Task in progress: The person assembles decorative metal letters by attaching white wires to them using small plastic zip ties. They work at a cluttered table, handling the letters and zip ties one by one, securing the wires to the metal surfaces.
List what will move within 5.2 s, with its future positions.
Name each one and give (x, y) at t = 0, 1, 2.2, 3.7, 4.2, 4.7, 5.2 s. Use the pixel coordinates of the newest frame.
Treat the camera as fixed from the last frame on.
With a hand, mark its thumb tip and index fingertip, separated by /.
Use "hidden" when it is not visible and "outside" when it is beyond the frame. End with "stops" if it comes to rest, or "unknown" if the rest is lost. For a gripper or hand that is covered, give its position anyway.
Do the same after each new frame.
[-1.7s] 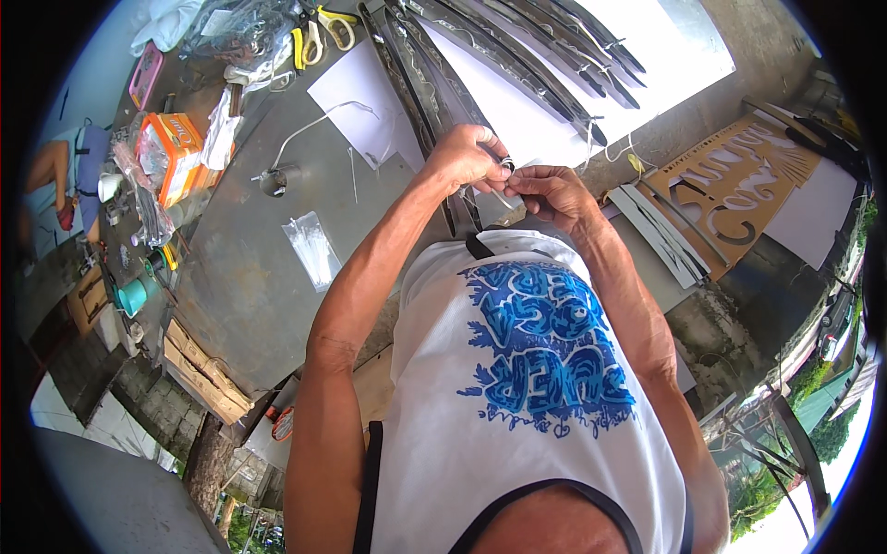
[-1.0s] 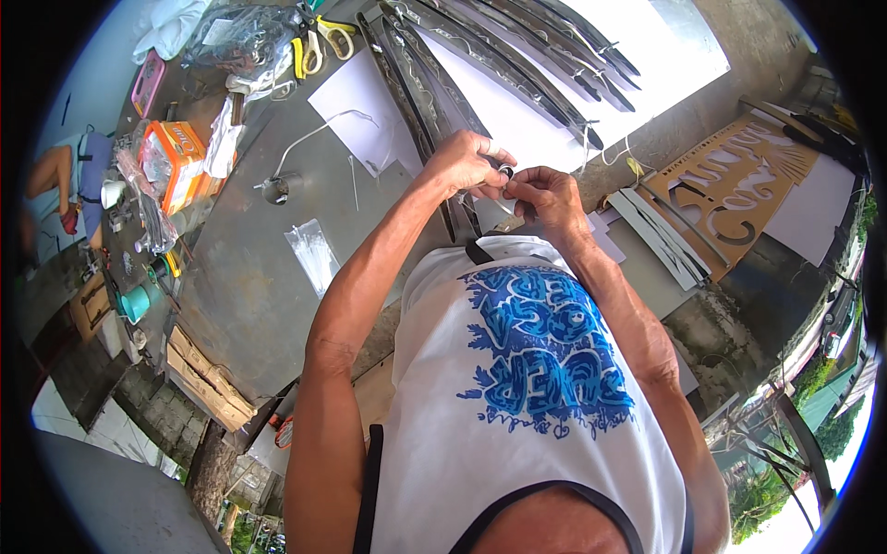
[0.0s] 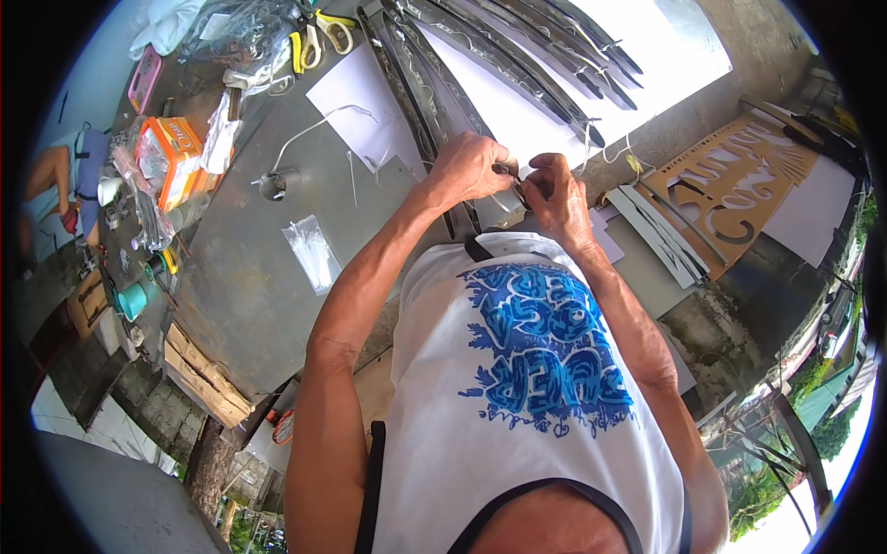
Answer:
left hand: (508, 180)/(511, 167) (507, 177)/(512, 167) (495, 163)/(503, 154) (495, 168)/(508, 160) (495, 167)/(508, 161) (503, 183)/(509, 165) (502, 176)/(508, 167)
right hand: (527, 184)/(535, 165) (523, 187)/(521, 178) (523, 185)/(517, 178) (520, 182)/(516, 175) (521, 187)/(521, 167) (521, 166)/(522, 157) (527, 170)/(526, 157)

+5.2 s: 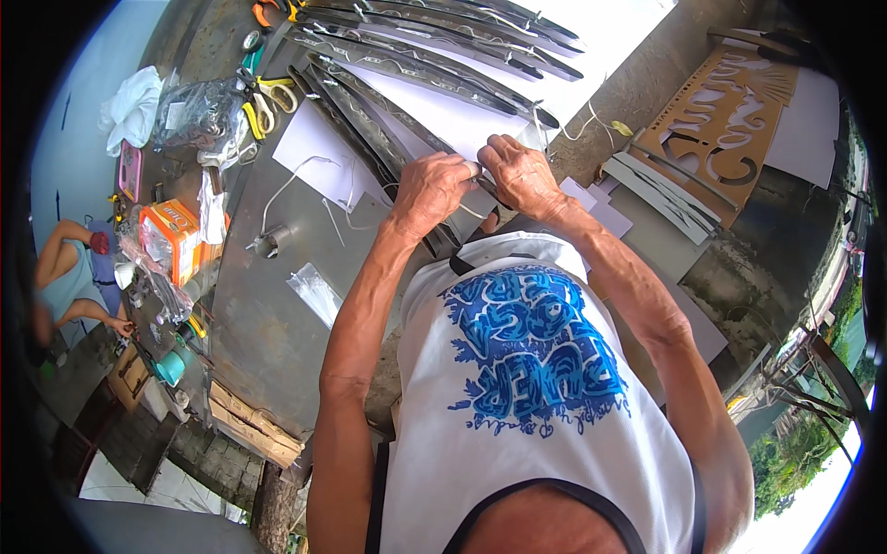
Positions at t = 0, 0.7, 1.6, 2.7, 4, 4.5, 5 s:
long dark metal strip with white wire: (405, 118) (402, 120) (382, 124) (282, 187) stops
small white zip tie: (334, 223) (334, 223) (334, 223) (349, 206) (365, 201) (444, 187) (547, 211)
left hand: (470, 184)/(472, 174) (473, 183)/(468, 179) (448, 179)/(452, 167) (360, 224)/(354, 227) (360, 204)/(354, 204) (444, 187)/(440, 185) (507, 162)/(500, 151)
right hand: (494, 171)/(488, 159) (501, 176)/(493, 165) (545, 167)/(532, 153) (501, 165)/(492, 157) (423, 215)/(396, 184) (461, 204)/(453, 193) (572, 182)/(582, 181)

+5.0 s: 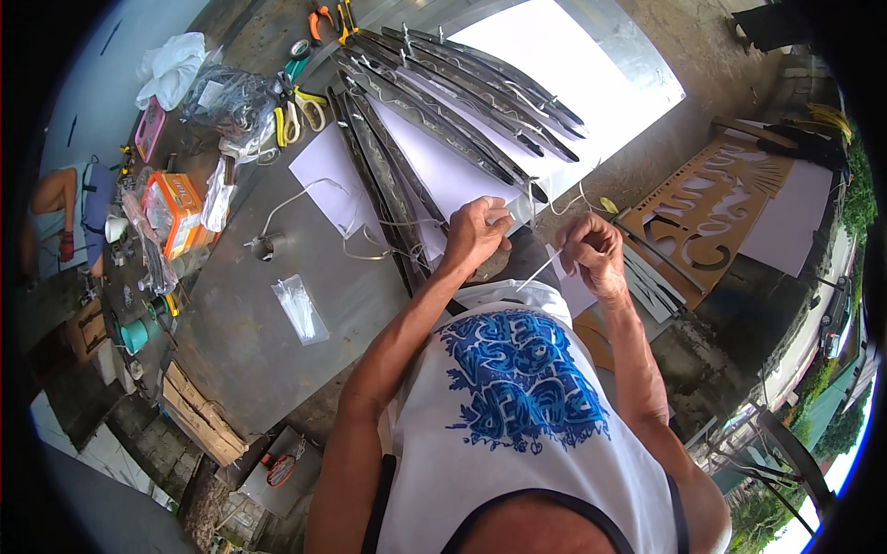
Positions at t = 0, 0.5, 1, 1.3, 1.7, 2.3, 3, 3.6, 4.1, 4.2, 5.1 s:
long dark metal strip with white wire: (435, 126) (435, 126) (435, 126) (435, 126) (435, 126) (369, 149) (379, 149) (379, 149) (391, 141) stops
left hand: (511, 219)/(506, 208) (484, 230)/(488, 227) (458, 241)/(451, 242) (435, 246)/(427, 243) (442, 236)/(441, 236) (436, 220)/(432, 218) (450, 281)/(406, 225) (428, 209)/(422, 189) (439, 192)/(430, 186) (446, 183)/(436, 178) (425, 189)/(432, 178)
right hand: (568, 247)/(576, 248) (529, 240)/(521, 224) (485, 219)/(461, 205) (481, 242)/(454, 212) (483, 240)/(463, 204) (461, 220)/(456, 209) (464, 214)/(459, 208) (466, 203)/(460, 199) (475, 196)/(470, 191) (475, 195)/(470, 190) (485, 209)/(474, 193)

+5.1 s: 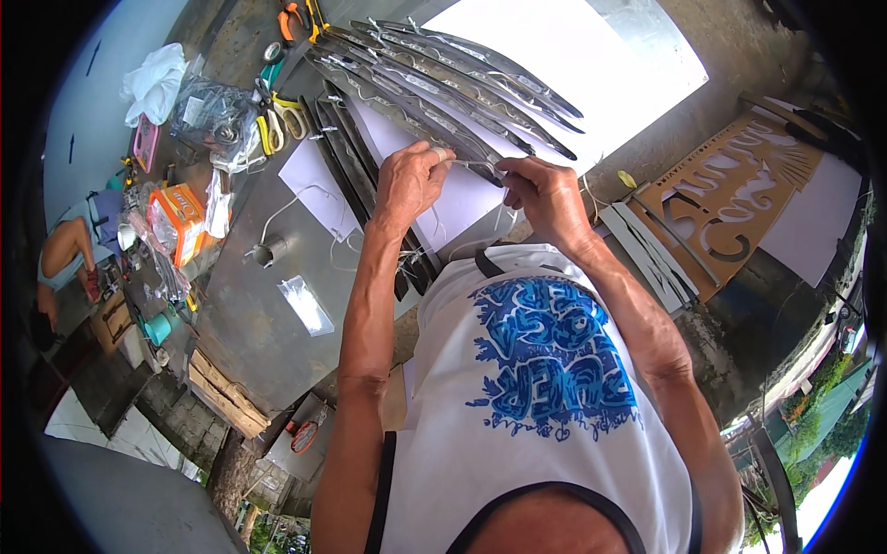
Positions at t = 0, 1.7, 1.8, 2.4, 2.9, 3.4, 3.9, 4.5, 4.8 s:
left hand: (446, 163)/(453, 152) (465, 170)/(460, 157) (466, 172)/(461, 157) (475, 173)/(469, 158) (478, 168)/(474, 154) (477, 163)/(472, 152) (473, 169)/(468, 155) (466, 170)/(460, 154) (463, 169)/(455, 155)
right hand: (510, 183)/(498, 166) (486, 149)/(481, 148) (489, 152)/(484, 150) (495, 158)/(491, 156) (493, 173)/(493, 156) (494, 177)/(494, 161) (498, 163)/(493, 148) (497, 146)/(482, 136) (499, 137)/(477, 133)

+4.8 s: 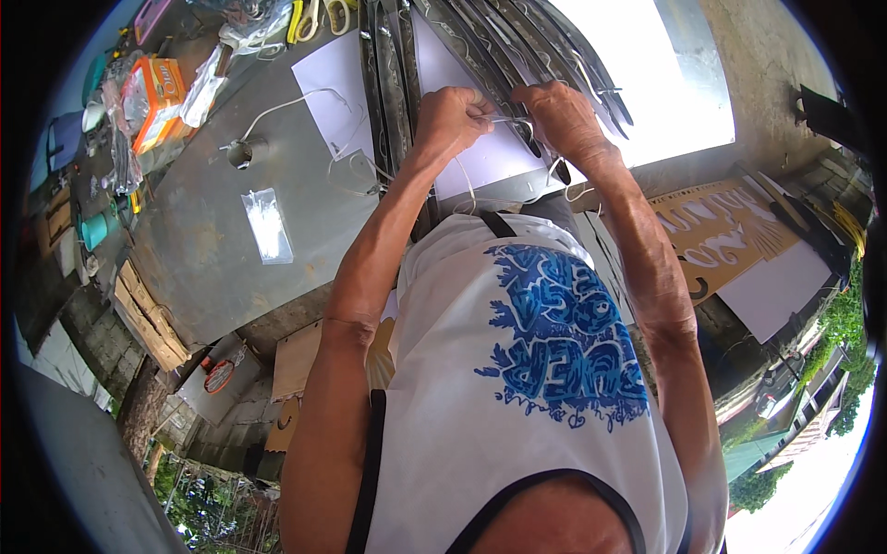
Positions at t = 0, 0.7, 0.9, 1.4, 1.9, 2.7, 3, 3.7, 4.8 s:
left hand: (489, 127)/(485, 111) (502, 144)/(496, 127) (504, 142)/(500, 126) (513, 140)/(506, 128) (512, 134)/(507, 129) (514, 133)/(509, 129) (512, 135)/(506, 128) (518, 131)/(515, 129) (495, 131)/(510, 111)
right hand: (538, 111)/(518, 98) (535, 129)/(523, 119) (533, 130)/(526, 123) (533, 145)/(529, 126) (528, 147)/(533, 125) (527, 135)/(538, 117) (527, 131)/(538, 116) (531, 137)/(529, 125) (534, 135)/(531, 126)

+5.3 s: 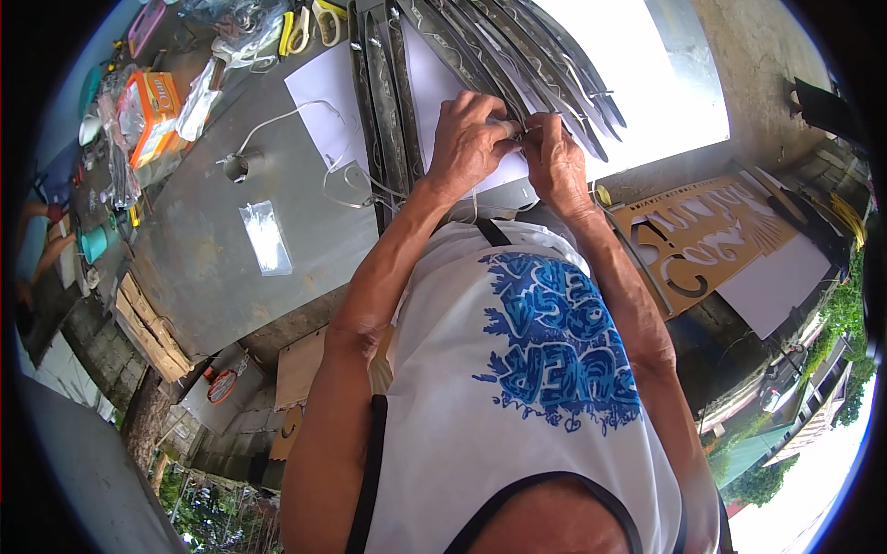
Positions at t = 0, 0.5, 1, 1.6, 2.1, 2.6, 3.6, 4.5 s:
left hand: (514, 146)/(520, 129) (517, 143)/(517, 133) (512, 142)/(516, 129) (491, 129)/(507, 116) (487, 126)/(505, 121) (492, 133)/(506, 134) stops
right hand: (529, 140)/(534, 122) (542, 149)/(540, 129) (536, 152)/(531, 133) (530, 143)/(528, 130) (532, 140)/(531, 134) (530, 151)/(533, 146) (527, 156)/(527, 148) (535, 157)/(520, 142)

